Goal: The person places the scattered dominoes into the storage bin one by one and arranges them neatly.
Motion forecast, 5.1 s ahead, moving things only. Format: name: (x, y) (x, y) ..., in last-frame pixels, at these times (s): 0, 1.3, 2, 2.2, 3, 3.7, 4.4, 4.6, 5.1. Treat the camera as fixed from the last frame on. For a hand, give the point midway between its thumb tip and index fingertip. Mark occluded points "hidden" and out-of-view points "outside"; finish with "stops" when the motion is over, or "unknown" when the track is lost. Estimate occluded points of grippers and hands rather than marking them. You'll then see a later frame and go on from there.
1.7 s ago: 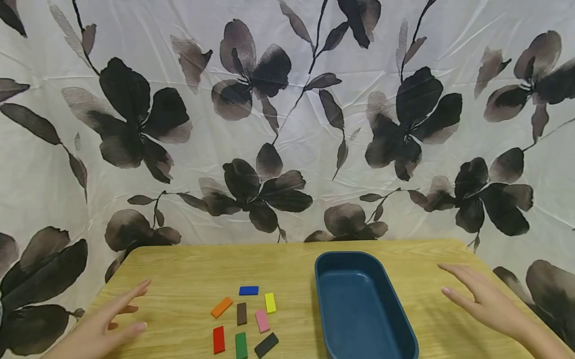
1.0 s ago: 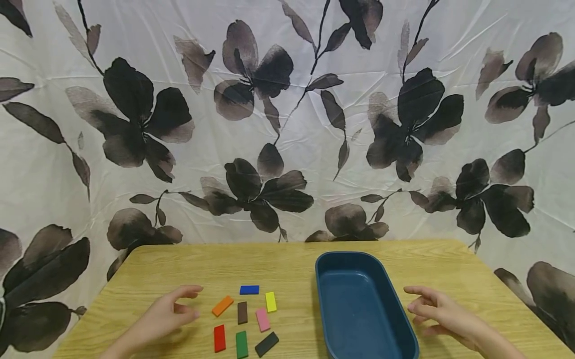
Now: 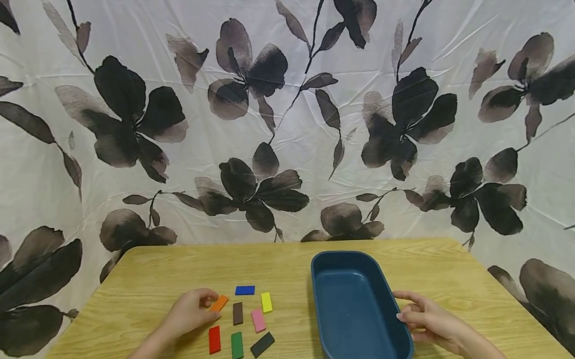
orange domino: (218, 304) (219, 299) (234, 286) (239, 284) (274, 268) (312, 256) (342, 243) (346, 244) (353, 257)
left hand: (214, 305) (212, 300) (226, 289) (231, 286) (266, 271) (301, 256) (331, 243) (336, 245) (342, 259)

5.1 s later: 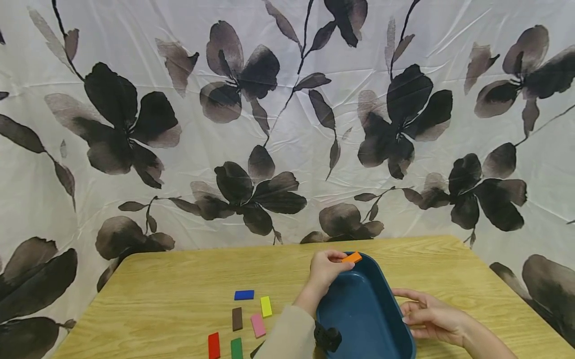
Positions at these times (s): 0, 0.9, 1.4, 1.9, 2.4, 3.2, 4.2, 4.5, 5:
orange domino: (351, 258) (359, 290) (363, 300) stops
left hand: (341, 260) (348, 291) (350, 294) (332, 273) (245, 273) (233, 293) (232, 293) (230, 289) (227, 291)

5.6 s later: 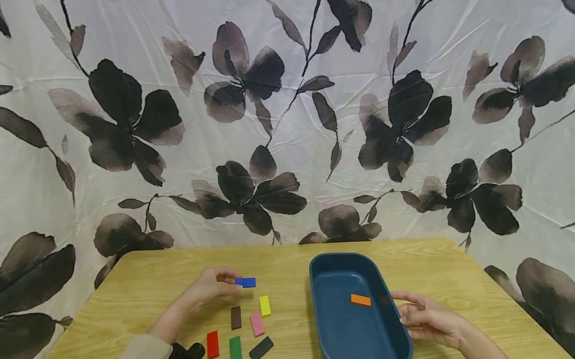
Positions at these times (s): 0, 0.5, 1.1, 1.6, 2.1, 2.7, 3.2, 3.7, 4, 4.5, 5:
blue domino: (245, 282) (256, 278) (280, 272) (299, 267) (319, 265) (346, 263) (357, 261) (362, 271) (362, 277) (361, 282) (356, 285)
left hand: (235, 281) (246, 277) (267, 270) (285, 265) (305, 263) (332, 259) (343, 260) (349, 269) (350, 273) (349, 278) (345, 280)

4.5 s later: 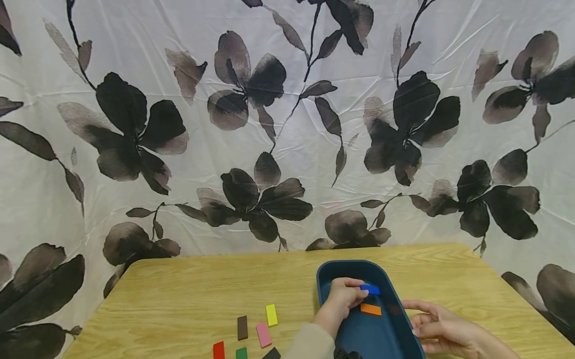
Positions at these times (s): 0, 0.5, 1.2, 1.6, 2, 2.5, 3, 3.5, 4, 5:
red domino: (218, 351) (218, 351) (218, 351) (218, 351) (218, 351) (218, 351) (218, 351) (218, 351) (217, 353) (220, 332)
left hand: (357, 286) (353, 287) (352, 288) (354, 282) (342, 273) (277, 280) (232, 309) (205, 340) (214, 351) (215, 330)

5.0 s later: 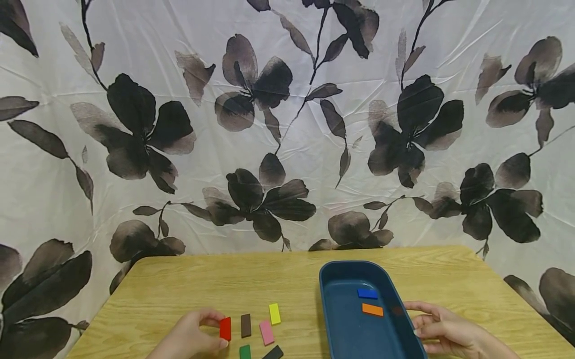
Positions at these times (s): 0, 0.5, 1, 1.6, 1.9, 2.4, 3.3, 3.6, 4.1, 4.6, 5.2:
red domino: (226, 329) (232, 318) (243, 312) (264, 302) (276, 297) (295, 283) (319, 268) (325, 265) (335, 261) (346, 263) (355, 267)
left hand: (220, 328) (227, 317) (238, 309) (257, 300) (270, 295) (288, 280) (311, 266) (318, 264) (327, 261) (338, 263) (346, 266)

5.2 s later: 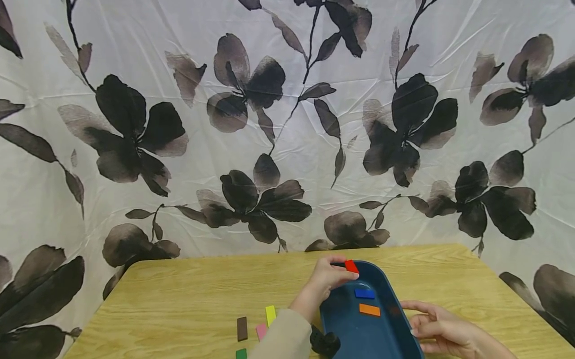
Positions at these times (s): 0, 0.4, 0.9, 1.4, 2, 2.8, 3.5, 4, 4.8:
red domino: (351, 267) (354, 272) (354, 283) (350, 289) (349, 289) stops
left hand: (343, 266) (345, 271) (346, 282) (343, 289) (341, 290) (339, 273) (247, 282) (232, 316) (240, 327)

